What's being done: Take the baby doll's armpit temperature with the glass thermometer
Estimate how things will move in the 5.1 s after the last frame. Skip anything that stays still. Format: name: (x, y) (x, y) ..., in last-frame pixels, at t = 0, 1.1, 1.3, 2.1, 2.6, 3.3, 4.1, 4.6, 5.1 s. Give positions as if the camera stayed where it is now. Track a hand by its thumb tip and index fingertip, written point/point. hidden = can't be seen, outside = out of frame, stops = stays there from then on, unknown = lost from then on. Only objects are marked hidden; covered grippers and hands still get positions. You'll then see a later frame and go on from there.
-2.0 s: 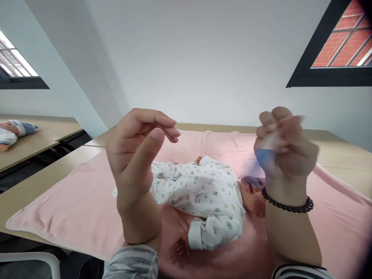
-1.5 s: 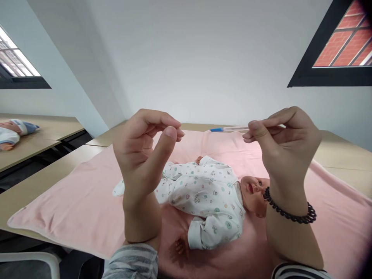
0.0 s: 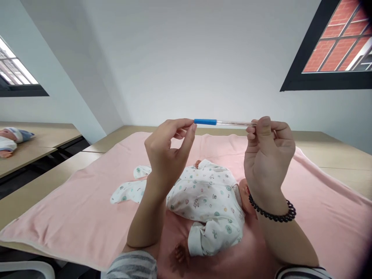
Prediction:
glass thermometer with blue cap: (225, 122) (220, 91) (221, 91) (223, 98) (238, 119) (229, 126) (243, 159) (233, 163) (233, 163)
left hand: (195, 128)/(196, 126) (194, 134)/(191, 103) (195, 136)/(193, 104) (190, 135)/(184, 111) (190, 135)/(194, 131) (184, 133)/(183, 131) (198, 178)/(198, 171) (224, 192)/(225, 187) (225, 187)/(222, 189)
right hand: (266, 118)/(266, 125) (235, 151)/(268, 93) (236, 150)/(269, 93) (248, 135)/(269, 94) (278, 125)/(282, 113) (270, 127)/(274, 127) (253, 157)/(255, 159) (253, 158)/(248, 153) (238, 187)/(233, 180)

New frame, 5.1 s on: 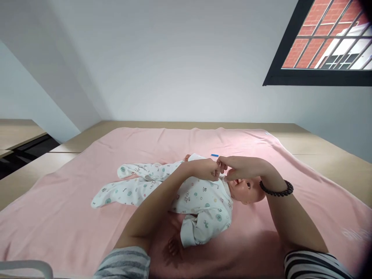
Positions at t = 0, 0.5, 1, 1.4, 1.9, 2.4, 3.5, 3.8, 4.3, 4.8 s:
left hand: (214, 179)/(211, 181) (213, 180)/(215, 181) (213, 179)/(213, 184) (215, 180)/(215, 184) (201, 178)/(199, 178) (199, 180)/(198, 179) (200, 177)/(201, 178) (198, 185)/(201, 182) (182, 181)/(189, 177) (183, 177)/(185, 176)
right hand: (226, 178)/(222, 171) (222, 178)/(222, 173) (223, 187)/(221, 178) (223, 188)/(221, 179) (216, 184)/(211, 175) (213, 179)/(214, 182) (217, 186)/(216, 189) (220, 189)/(216, 191) (221, 189)/(216, 195) (206, 183)/(207, 182)

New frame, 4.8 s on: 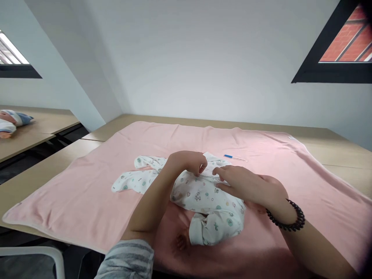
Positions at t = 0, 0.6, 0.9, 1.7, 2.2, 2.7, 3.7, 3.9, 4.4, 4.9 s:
white patterned baby top: (208, 192) (207, 192) (207, 193) (206, 191) (211, 194) (214, 198) (206, 188) (208, 194) (210, 203) (210, 203)
left hand: (195, 175)/(197, 174) (194, 173)/(198, 173) (193, 175)/(197, 174) (194, 176)/(196, 175) (198, 178)/(196, 181) (198, 182)/(199, 180) (181, 173)/(179, 176) (178, 185)/(174, 191) (184, 176)/(187, 174) (185, 165)/(182, 169)
right hand: (219, 183)/(220, 183) (218, 176)/(217, 181) (220, 176)/(217, 179) (219, 177)/(216, 180) (218, 180)/(215, 183) (215, 182)/(217, 185) (227, 184)/(226, 186) (231, 201)/(224, 203) (233, 185)/(233, 187) (237, 170)/(238, 173)

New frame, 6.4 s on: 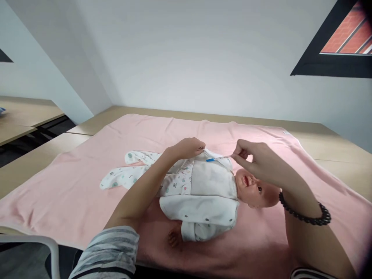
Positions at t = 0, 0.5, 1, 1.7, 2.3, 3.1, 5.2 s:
white patterned baby top: (205, 198) (202, 198) (202, 197) (203, 197) (202, 199) (200, 179) (199, 187)
left hand: (201, 151)/(196, 152) (201, 150)/(195, 152) (205, 148)/(203, 152) (196, 150)/(196, 158) (196, 148)/(196, 158) (194, 149)/(196, 156) (191, 154)/(195, 158)
right hand: (235, 156)/(242, 159) (234, 159)/(234, 158) (226, 163)/(225, 163) (219, 155)/(220, 155) (223, 171)/(225, 173) (185, 231)/(173, 216) (244, 146)/(226, 138)

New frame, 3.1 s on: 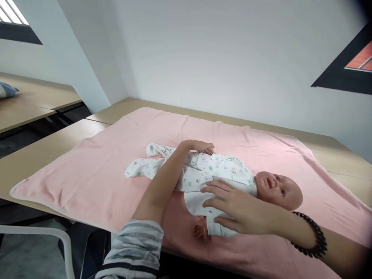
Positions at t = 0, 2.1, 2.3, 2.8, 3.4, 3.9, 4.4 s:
right hand: (216, 222)/(203, 207) (276, 149)/(254, 140) (284, 132)/(254, 135) (233, 181)/(229, 170) (243, 167)/(237, 163) (249, 160)/(240, 163) (246, 163)/(236, 167)

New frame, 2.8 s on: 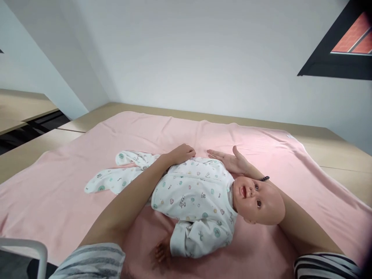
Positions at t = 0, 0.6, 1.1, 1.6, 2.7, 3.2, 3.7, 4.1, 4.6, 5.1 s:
right hand: (209, 189)/(208, 176) (220, 172)/(217, 167) (224, 164)/(220, 166) (221, 168)/(215, 172) (224, 160)/(212, 161) (225, 162)/(215, 163) (226, 161)/(215, 164) (227, 161)/(212, 164) (231, 165)/(217, 162) (238, 168)/(222, 169)

